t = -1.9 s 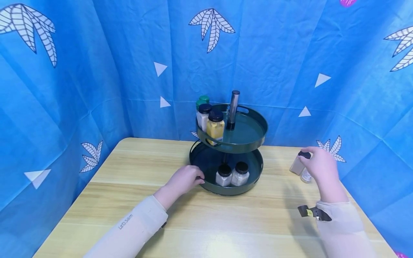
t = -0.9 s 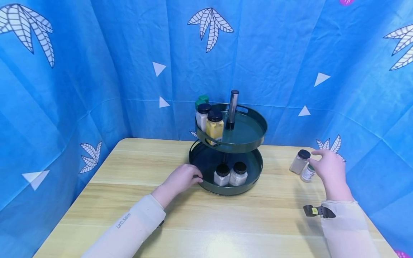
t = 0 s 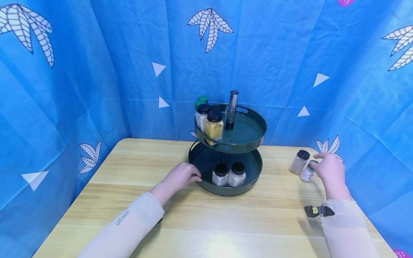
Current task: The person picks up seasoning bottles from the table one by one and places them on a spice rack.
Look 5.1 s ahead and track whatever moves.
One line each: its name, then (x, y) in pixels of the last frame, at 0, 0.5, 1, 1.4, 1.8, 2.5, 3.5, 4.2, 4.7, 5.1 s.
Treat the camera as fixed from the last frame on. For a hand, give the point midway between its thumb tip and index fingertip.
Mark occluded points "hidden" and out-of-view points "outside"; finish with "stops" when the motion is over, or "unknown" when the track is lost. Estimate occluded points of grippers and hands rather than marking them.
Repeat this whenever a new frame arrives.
small green-capped seasoning bottle: (308, 172) (308, 172) (308, 172) (308, 173) (306, 175) (302, 178) (295, 172) (285, 168) (276, 167) (268, 168)
right hand: (312, 160) (312, 161) (310, 162) (310, 162) (308, 165) (305, 166) (297, 161) (287, 158) (279, 157) (270, 158)

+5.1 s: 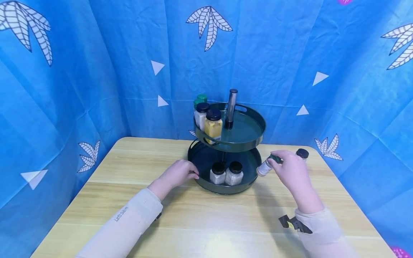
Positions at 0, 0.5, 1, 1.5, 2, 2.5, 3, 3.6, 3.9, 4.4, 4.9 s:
small green-capped seasoning bottle: (267, 166) (257, 168) (251, 169) (248, 173) stops
right hand: (269, 157) (258, 158) (251, 159) (246, 164) (243, 168) (242, 170) (243, 170) (248, 170) (253, 169) (260, 165) (271, 159)

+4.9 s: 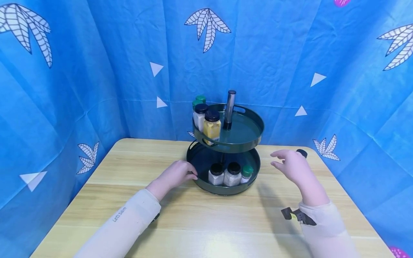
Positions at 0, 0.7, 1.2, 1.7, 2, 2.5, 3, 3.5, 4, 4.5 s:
black-lidded glass jar of beige seasoning: (301, 153) (301, 153) (301, 153) (301, 153) (301, 153) (301, 153) (298, 163) stops
right hand: (270, 159) (283, 152) (291, 148) (294, 147) (295, 148) (295, 148) (295, 150) (296, 152) stops

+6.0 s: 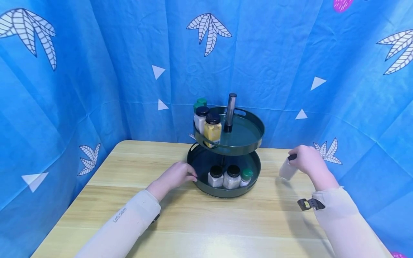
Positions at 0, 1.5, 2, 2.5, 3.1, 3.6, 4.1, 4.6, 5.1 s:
black-lidded glass jar of beige seasoning: (288, 168) (272, 166) (266, 166) (261, 167) (258, 167) (255, 168) (253, 170) stops
right hand: (288, 159) (273, 158) (268, 159) (262, 160) (257, 162) (254, 164) (251, 167) stops

